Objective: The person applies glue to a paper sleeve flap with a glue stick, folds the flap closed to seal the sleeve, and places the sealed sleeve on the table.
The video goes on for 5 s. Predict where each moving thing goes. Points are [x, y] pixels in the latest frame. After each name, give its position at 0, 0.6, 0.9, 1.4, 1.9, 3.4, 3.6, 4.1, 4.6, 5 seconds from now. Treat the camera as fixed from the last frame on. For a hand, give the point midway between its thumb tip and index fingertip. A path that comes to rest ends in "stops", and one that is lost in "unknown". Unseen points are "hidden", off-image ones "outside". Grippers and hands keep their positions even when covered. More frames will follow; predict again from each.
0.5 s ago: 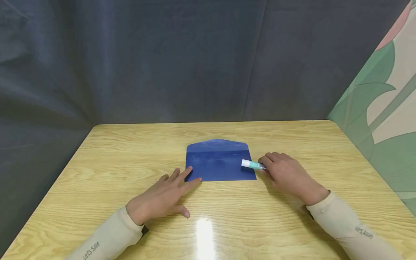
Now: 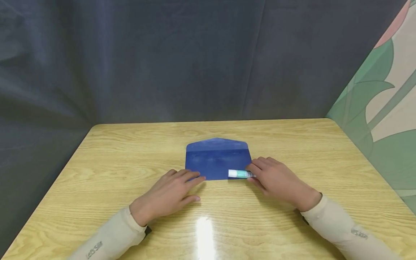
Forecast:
teal and white glue stick: [242, 174] [228, 187] [224, 190] [221, 192] [223, 194] [223, 194] [226, 190] stops
small white glue cap: [232, 173] [218, 187] [214, 190] [210, 193] [213, 195] [212, 194] [208, 190] [206, 190] [205, 189] [204, 187]
left hand: [208, 188] [216, 190] [219, 192] [219, 195] [219, 199] [216, 199] [214, 194] [213, 192] [212, 190] [209, 189]
right hand: [253, 176] [238, 188] [235, 191] [230, 193] [228, 196] [233, 197] [235, 194] [235, 194] stops

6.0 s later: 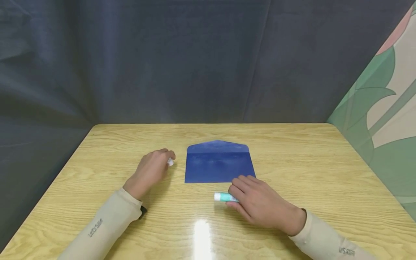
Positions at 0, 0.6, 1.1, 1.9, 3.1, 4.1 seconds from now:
teal and white glue stick: [227, 197] [227, 197] [227, 198] [227, 196] [224, 201] [220, 188]
left hand: [174, 161] [172, 165] [174, 165] [193, 175] [227, 204] [219, 191]
right hand: [235, 201] [235, 201] [236, 202] [236, 202] [233, 205] [236, 189]

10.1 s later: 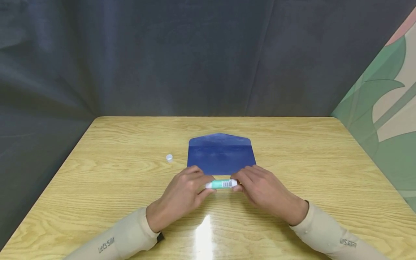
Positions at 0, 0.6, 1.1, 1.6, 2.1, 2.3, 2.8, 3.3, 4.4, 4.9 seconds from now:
teal and white glue stick: [222, 184] [222, 186] [223, 186] [222, 185] [222, 188] [222, 188] [227, 195] [233, 199] [236, 193] [236, 193]
left hand: [220, 186] [221, 187] [221, 188] [220, 188] [221, 189] [222, 191] [228, 197] [234, 200] [208, 182] [210, 187]
right hand: [237, 185] [239, 188] [243, 187] [241, 186] [239, 188] [238, 192] [234, 199] [234, 203] [238, 196] [238, 196]

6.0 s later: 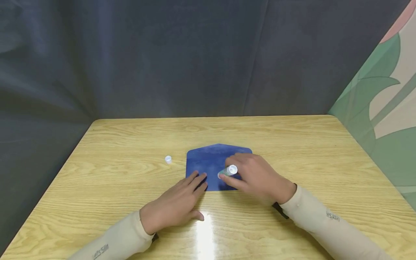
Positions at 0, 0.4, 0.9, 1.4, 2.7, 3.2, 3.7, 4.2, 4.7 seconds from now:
teal and white glue stick: [227, 172] [207, 158] [192, 153] [189, 155] [194, 155] [209, 153] [225, 154] [245, 153] [253, 153]
right hand: [230, 177] [212, 164] [197, 159] [194, 160] [200, 161] [214, 160] [231, 161] [250, 161] [258, 160]

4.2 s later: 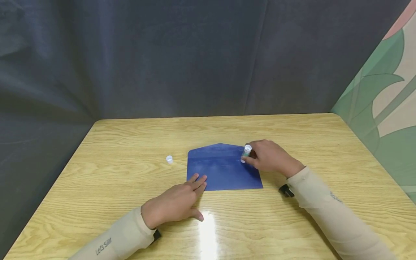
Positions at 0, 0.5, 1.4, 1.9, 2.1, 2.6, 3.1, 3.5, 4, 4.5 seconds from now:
teal and white glue stick: [246, 152] [254, 152] [258, 151] [259, 148] [251, 148] [226, 152] [199, 154] [189, 156] stops
right hand: [252, 160] [260, 159] [262, 158] [263, 153] [257, 152] [230, 156] [205, 159] [195, 161] [192, 158] [193, 161]

